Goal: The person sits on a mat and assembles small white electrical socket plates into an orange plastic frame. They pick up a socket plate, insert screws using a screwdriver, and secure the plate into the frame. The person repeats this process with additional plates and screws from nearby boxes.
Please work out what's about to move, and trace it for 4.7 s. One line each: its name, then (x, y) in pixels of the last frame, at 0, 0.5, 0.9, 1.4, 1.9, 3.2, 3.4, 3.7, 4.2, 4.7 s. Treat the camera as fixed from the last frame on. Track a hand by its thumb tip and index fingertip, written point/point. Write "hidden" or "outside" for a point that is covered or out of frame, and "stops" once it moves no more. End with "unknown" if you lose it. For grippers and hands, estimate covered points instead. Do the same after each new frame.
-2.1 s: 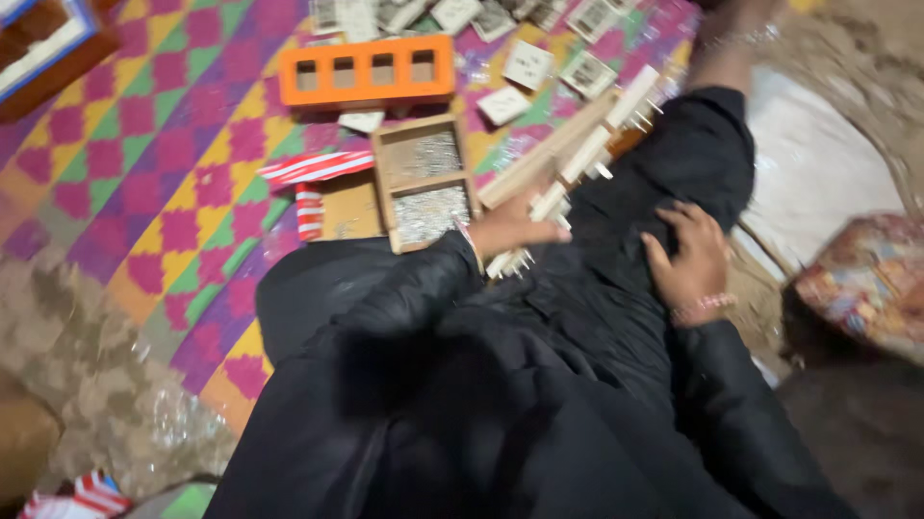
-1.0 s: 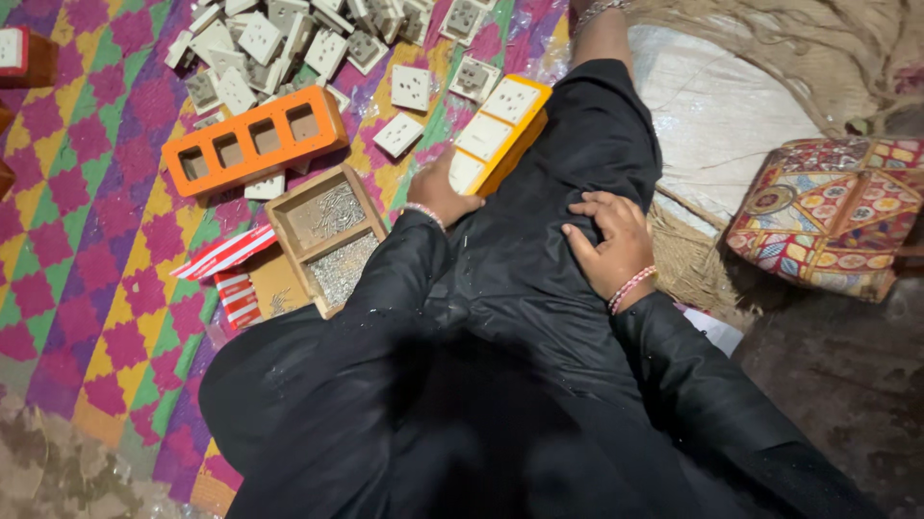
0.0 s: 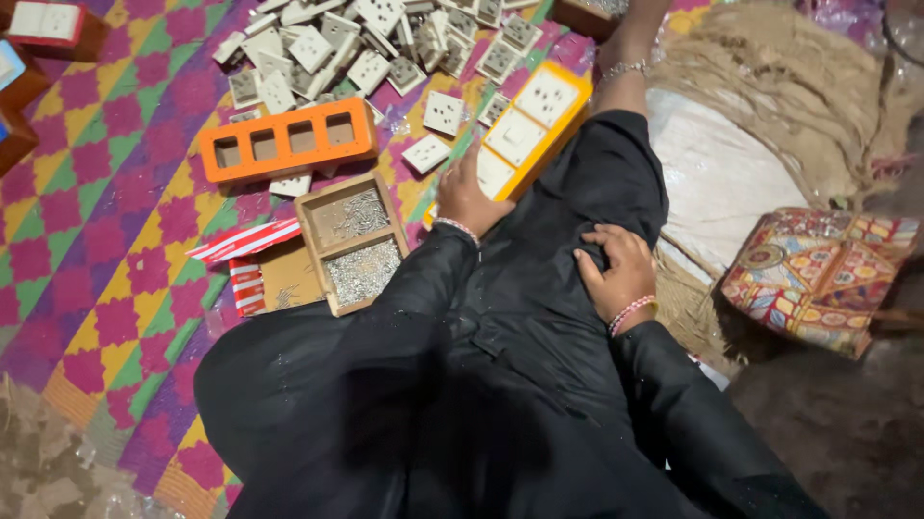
yellow switchboard with white sockets: (508, 147) (441, 219) outside outside (329, 509) (79, 388) (57, 372) (80, 357) (46, 356) (46, 356)
red-and-white striped cardboard screw box: (270, 271) (270, 271) (270, 271) (270, 271) (270, 271) (270, 271) (270, 271) (270, 271) (270, 271) (286, 254)
left hand: (512, 201)/(475, 138) (471, 249)/(412, 166) (345, 442)/(337, 398) (354, 459)/(351, 435) (382, 462)/(380, 405) (162, 374)/(94, 394) (138, 354)/(78, 380) (157, 348)/(106, 361) (210, 310)/(186, 306) (252, 279)/(245, 267)
right hand: (579, 253)/(588, 239) (580, 258)/(588, 244) (565, 298)/(556, 266) (530, 366)/(505, 329) (530, 354)/(517, 337) (392, 461)/(361, 419) (411, 453)/(372, 420) (423, 449)/(381, 415) (368, 448)/(338, 410) (399, 413)/(375, 372)

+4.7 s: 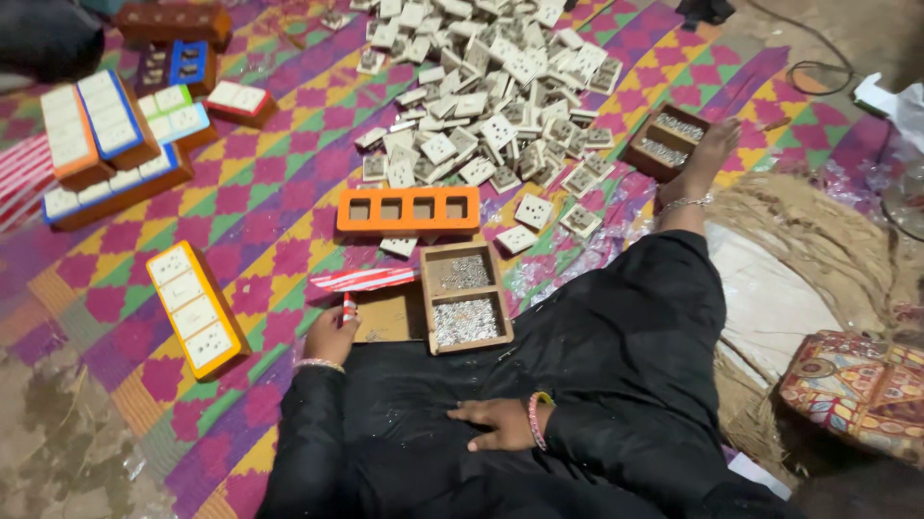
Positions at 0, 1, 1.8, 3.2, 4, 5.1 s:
light wooden two-compartment screw tray: (465, 296) (465, 296) (465, 333) (560, 325) (567, 307) (478, 288)
red-and-white striped cardboard screw box: (383, 307) (381, 330) (390, 356) (329, 340) (324, 334) (324, 334)
left hand: (359, 315)/(351, 308) (350, 326)/(346, 345) (369, 364)/(359, 371) (276, 389)/(280, 399) (332, 513)/(329, 508) outside/(336, 502)
right hand: (472, 449)/(450, 411) (530, 419)/(515, 403) (509, 360)/(514, 359) (583, 358)/(585, 374) (588, 336)/(591, 347) (522, 348)/(513, 330)

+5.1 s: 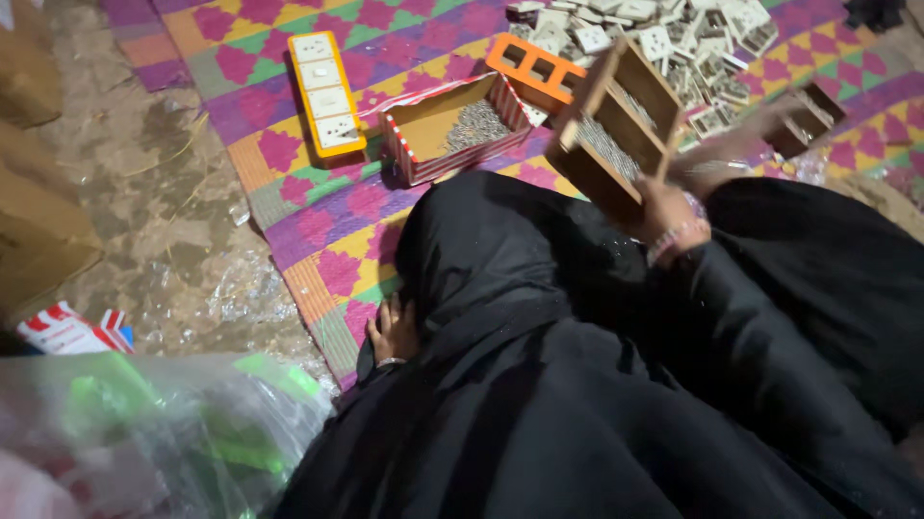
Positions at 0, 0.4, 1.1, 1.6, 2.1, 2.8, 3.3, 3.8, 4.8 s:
light wooden two-compartment screw tray: (618, 130) (591, 46) (651, 76) (691, 138) (665, 138) (636, 145) (591, 165) (559, 191) (565, 225)
left hand: (411, 318)/(407, 295) (400, 318)/(397, 295) (399, 382)/(389, 371) (360, 189)/(356, 189) (599, 226)/(569, 238) (562, 248)/(540, 250) (563, 250)/(546, 255) (565, 255)/(545, 256) (559, 259)/(542, 260)
right hand: (636, 198)/(633, 180) (631, 76)/(628, 65) (697, 101)/(689, 95) (727, 165)/(722, 178) (709, 164)/(708, 180) (687, 159)/(685, 172) (648, 173)/(651, 180) (611, 186)/(615, 184) (603, 184)/(587, 182)

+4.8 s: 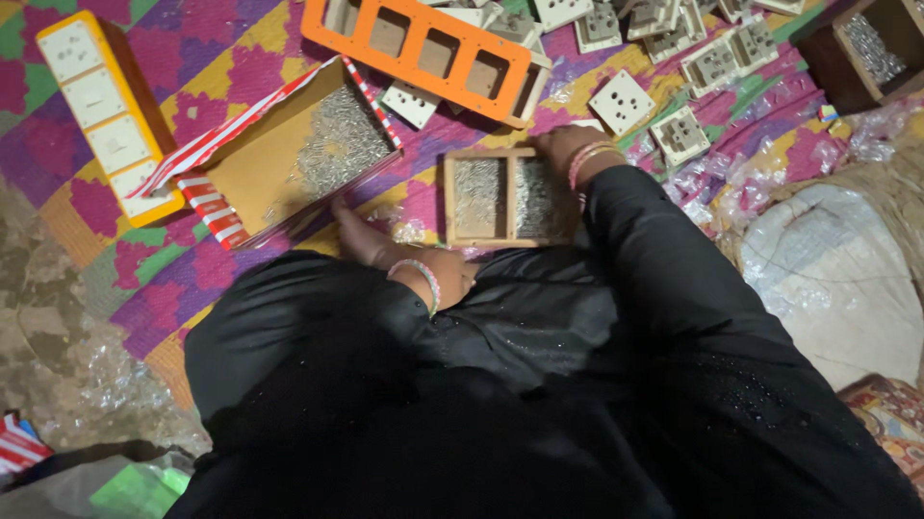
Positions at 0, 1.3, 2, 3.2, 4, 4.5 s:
white square socket plate: (621, 102) (618, 116) (504, 146) (507, 186) (533, 162) (514, 181)
left hand: (472, 281)/(456, 273) (467, 282)/(454, 274) (468, 207)/(457, 192) (411, 242)/(409, 239) (416, 186)/(413, 182) (447, 216)/(447, 216)
right hand: (549, 155)/(531, 145) (639, 126)/(649, 117) (527, 165)/(526, 156) (516, 202)/(525, 175) (536, 179)/(558, 159) (519, 192)/(539, 173)

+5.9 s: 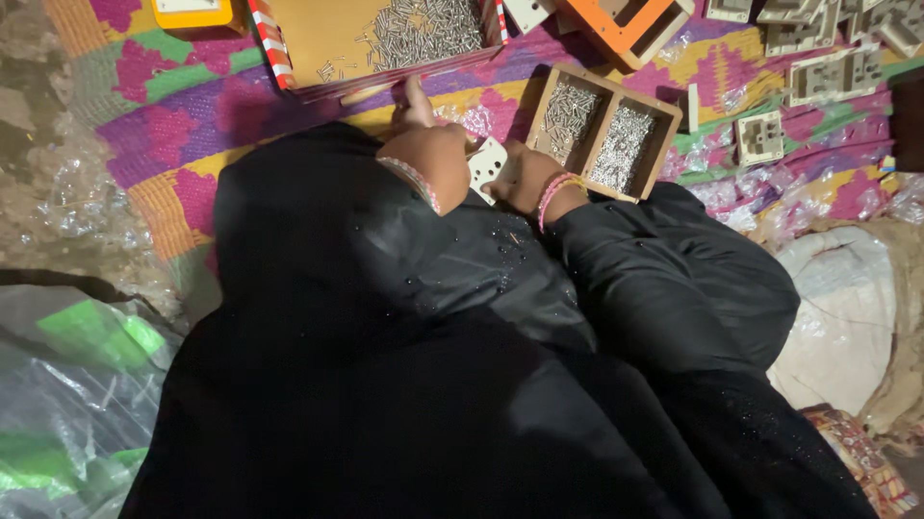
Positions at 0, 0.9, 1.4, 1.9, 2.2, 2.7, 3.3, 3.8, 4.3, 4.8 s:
white square socket plate: (487, 167) (486, 166) (487, 157) (489, 154) (493, 156) (543, 101) (529, 118) (531, 114) (547, 93) (562, 76)
small thin screwdriver: hidden hidden hidden hidden hidden hidden hidden (497, 106) (511, 82) (523, 71)
left hand: (456, 162)/(450, 147) (468, 163)/(462, 152) (477, 166)/(467, 152) (487, 152)/(477, 147) (487, 149)/(476, 140) (501, 134)/(486, 127) (489, 119)/(475, 108) (491, 115)/(480, 106) (499, 103)/(488, 89) (516, 79)/(507, 84)
right hand: (489, 189)/(505, 159) (485, 192)/(512, 167) (496, 190)/(507, 166) (494, 183)/(502, 162) (489, 180)/(499, 157) (536, 103)/(560, 97) (525, 120)/(537, 105) (527, 119)/(544, 97) (545, 108)/(564, 81) (560, 96)/(584, 69)

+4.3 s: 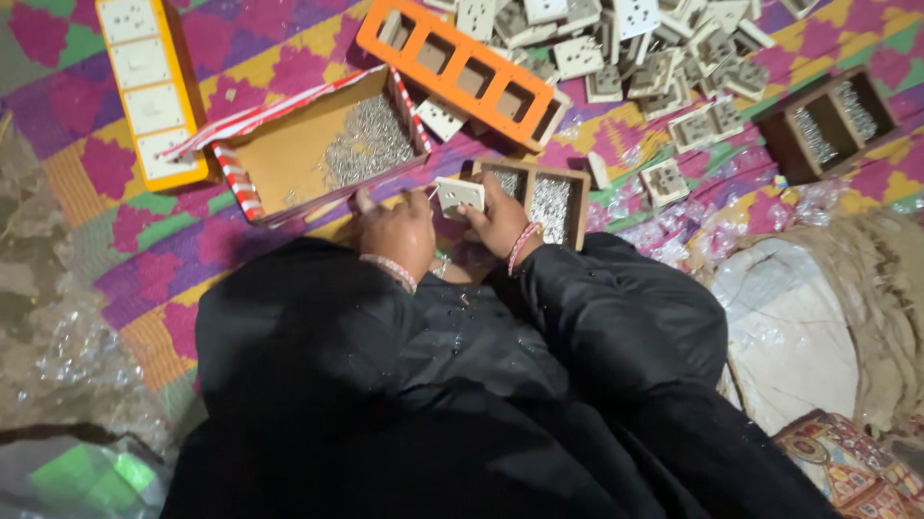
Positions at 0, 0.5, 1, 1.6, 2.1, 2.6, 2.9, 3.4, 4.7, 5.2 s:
white square socket plate: (459, 196) (467, 182) (468, 184) hidden hidden hidden hidden (431, 221) (434, 237) (434, 237)
small thin screwdriver: (430, 195) (434, 185) (434, 191) (437, 179) (405, 167) (410, 174) (402, 171) (402, 180) hidden hidden
left hand: (424, 212)/(414, 203) (431, 192)/(425, 197) (434, 204)/(424, 193) (432, 199)/(421, 192) (400, 180)/(395, 175) (410, 186)/(400, 177) (400, 183)/(391, 178) (397, 192)/(388, 187) (413, 236)/(405, 230) (416, 233)/(410, 226)
right hand: (460, 207)/(470, 185) (469, 196)/(481, 173) (468, 203)/(478, 178) (462, 210)/(462, 199) (424, 239)/(424, 215) (409, 228)/(414, 212) (409, 243)/(406, 215) (436, 218)/(428, 208) (430, 258)/(437, 240) (431, 258)/(438, 241)

